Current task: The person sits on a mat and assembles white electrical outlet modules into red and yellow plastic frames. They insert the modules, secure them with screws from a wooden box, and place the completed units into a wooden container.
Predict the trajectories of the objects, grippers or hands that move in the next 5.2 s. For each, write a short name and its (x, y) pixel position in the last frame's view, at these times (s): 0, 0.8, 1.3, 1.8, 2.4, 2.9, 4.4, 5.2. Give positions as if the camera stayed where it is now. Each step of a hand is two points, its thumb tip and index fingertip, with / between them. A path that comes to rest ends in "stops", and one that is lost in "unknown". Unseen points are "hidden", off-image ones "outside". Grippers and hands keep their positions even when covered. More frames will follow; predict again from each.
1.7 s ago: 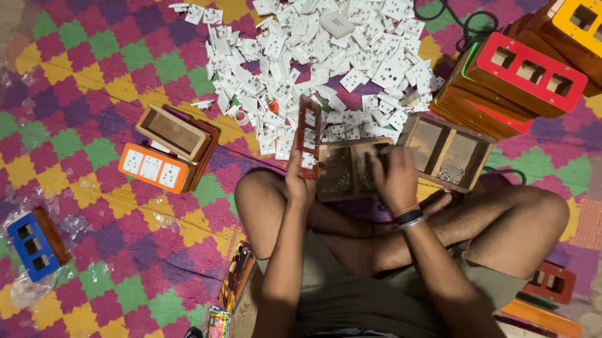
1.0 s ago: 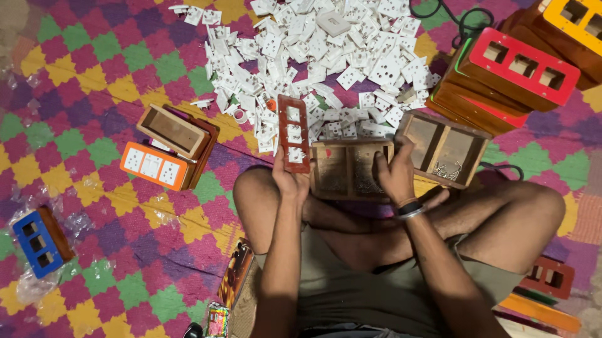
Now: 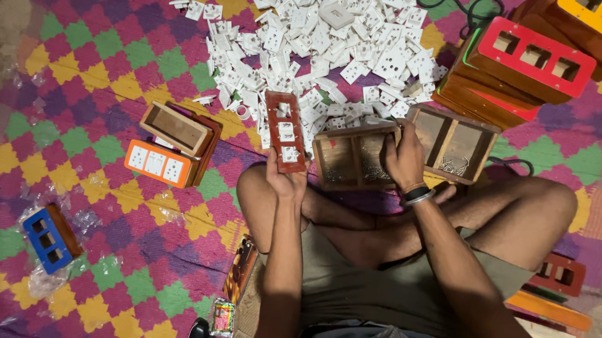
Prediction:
dark red three-slot faceplate: (286, 131) (294, 131) (296, 129) (314, 129) (325, 131) (339, 137) (340, 140) (338, 142)
left hand: (269, 150)/(283, 137) (276, 149)/(289, 137) (278, 147)/(293, 136) (294, 147)/(309, 135) (298, 149)/(317, 137) (312, 152)/(333, 143) stops
right hand: (392, 137)/(401, 120) (385, 143)/(393, 122) (333, 183)/(336, 175) (329, 182)/(332, 180) (369, 145)/(369, 144) (360, 140)/(356, 136) (355, 142)/(356, 136) (352, 146)/(359, 143)

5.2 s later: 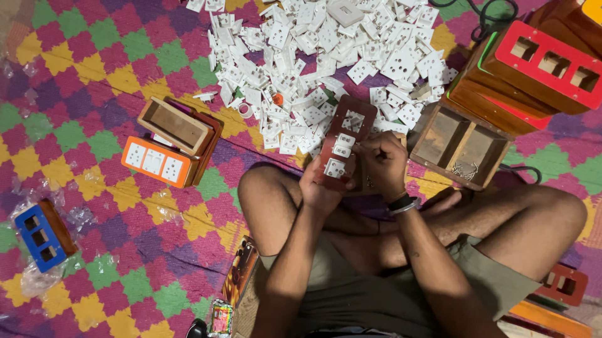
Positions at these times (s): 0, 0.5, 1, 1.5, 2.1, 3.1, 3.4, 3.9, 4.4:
dark red three-slot faceplate: (343, 145) (331, 140) (333, 139) (347, 144) (317, 133) (329, 134) stops
left hand: (315, 158)/(341, 148) (304, 153)/(328, 144) (308, 158)/(329, 146) (319, 158)/(340, 144) (288, 153)/(309, 140) (302, 151)/(321, 140) stops
right hand: (357, 149)/(364, 146) (354, 166)/(357, 138) (357, 162)/(358, 140) (370, 133)/(367, 135) (340, 175)/(342, 168) (330, 183)/(337, 178) (334, 181)/(334, 169) (329, 186)/(337, 182) (348, 154)/(346, 154)

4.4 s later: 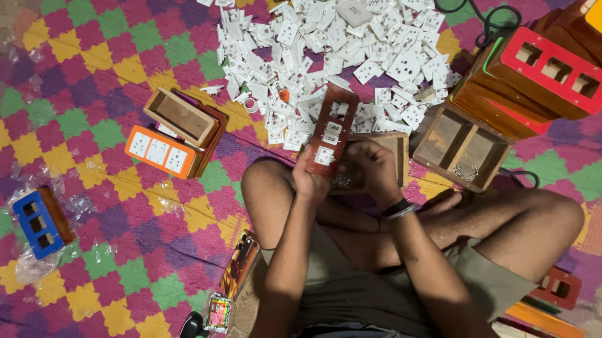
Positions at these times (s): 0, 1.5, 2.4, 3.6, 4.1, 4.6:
dark red three-slot faceplate: (332, 132) (337, 137) (332, 135) (326, 130) (337, 133) (357, 142)
left hand: (306, 149)/(324, 138) (312, 151)/(332, 142) (304, 149)/(325, 139) (302, 146)/(319, 136) (316, 147)/(333, 140) (339, 153)/(350, 136)
right hand: (351, 152)/(349, 153) (347, 149)/(350, 146) (367, 148)/(356, 135) (336, 176)/(343, 183) (350, 165)/(349, 159) (364, 138)/(363, 133)

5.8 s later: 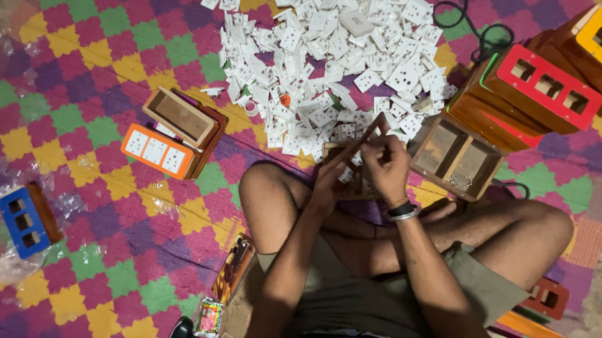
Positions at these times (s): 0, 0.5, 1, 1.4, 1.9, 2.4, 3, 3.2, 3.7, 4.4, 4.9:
dark red three-slot faceplate: (356, 148) (359, 149) (332, 142) (323, 145) (334, 140) (336, 138) (350, 140) (352, 142) (352, 141) (356, 144) (359, 145)
left hand: (343, 164)/(354, 145) (346, 167)/(356, 148) (314, 153)/(320, 141) (303, 157)/(312, 145) (317, 150)/(320, 140) (320, 147)/(327, 132) (333, 157)/(342, 145) (335, 158)/(343, 147) (335, 157)/(343, 149) (340, 161)/(347, 150) (342, 161)/(349, 152)
right hand: (371, 143)/(376, 145) (373, 145)/(383, 151) (335, 190)/(345, 192) (319, 186)/(325, 188) (332, 189)/(332, 185) (332, 186)/(335, 178) (357, 151)/(358, 144) (356, 153)/(355, 146) (353, 154)/(353, 147) (356, 147)/(362, 144) (361, 148)/(372, 143)

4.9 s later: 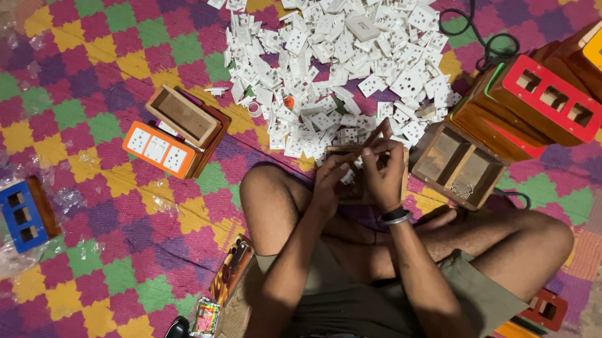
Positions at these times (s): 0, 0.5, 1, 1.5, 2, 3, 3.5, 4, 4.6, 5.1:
dark red three-slot faceplate: (361, 150) (359, 163) (335, 157) (318, 145) (319, 146) (359, 167) (354, 170) (355, 172) (349, 177) (342, 177)
white socket module: hidden hidden hidden hidden hidden (385, 165) (377, 161) (378, 163) (366, 165) (357, 163)
left hand: (344, 165)/(351, 156) (360, 177)/(358, 159) (348, 169)/(320, 136) (332, 156)/(301, 128) (332, 154)/(303, 129) (360, 182)/(352, 145) (361, 185)/(348, 148) (360, 189)/(348, 150) (367, 186)/(345, 148) (359, 183)/(337, 149)
right hand: (363, 153)/(374, 149) (397, 141)/(392, 143) (377, 135)/(368, 141) (364, 95)/(357, 88) (373, 98)/(371, 91) (395, 160)/(391, 150) (382, 162)/(393, 143) (372, 169)/(391, 158) (393, 163)/(384, 167) (377, 187)/(377, 180)

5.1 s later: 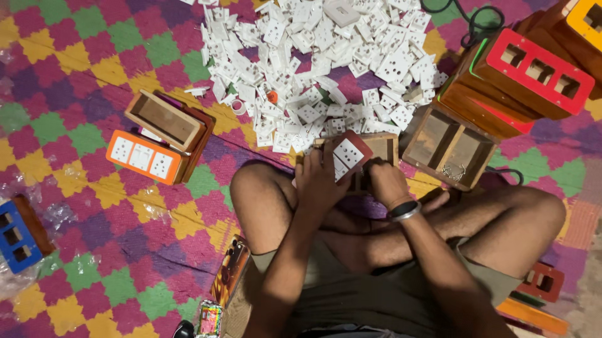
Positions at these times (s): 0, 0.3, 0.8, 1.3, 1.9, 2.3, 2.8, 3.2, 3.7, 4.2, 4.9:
dark red three-slot faceplate: (334, 168) (336, 167) (341, 168) (342, 168) (344, 170) (331, 162) (333, 163) (350, 171) (354, 173) (356, 173) (316, 154)
white socket module: (348, 153) (350, 152) (355, 154) (357, 155) (358, 156) (346, 148) (346, 147) (366, 158) (373, 167) (375, 164) hidden
left hand: (352, 173)/(327, 141) (356, 169)/(330, 140) (352, 177)/(336, 141) (358, 174)/(338, 141) (358, 174)/(339, 142) (346, 173)/(324, 136) (349, 168)/(324, 135) (358, 185)/(349, 145) (375, 182)/(358, 149) (370, 184)/(356, 148) (325, 152)/(313, 132)
right hand: (371, 175)/(370, 168) (380, 169)/(381, 166) (375, 169)/(369, 163) (374, 169)/(371, 163) (371, 165)/(380, 157) (372, 166)/(373, 165) (376, 176)/(375, 170) (390, 165)/(387, 158) (375, 160)/(375, 154) (378, 154)/(387, 144) (367, 162)/(364, 158)

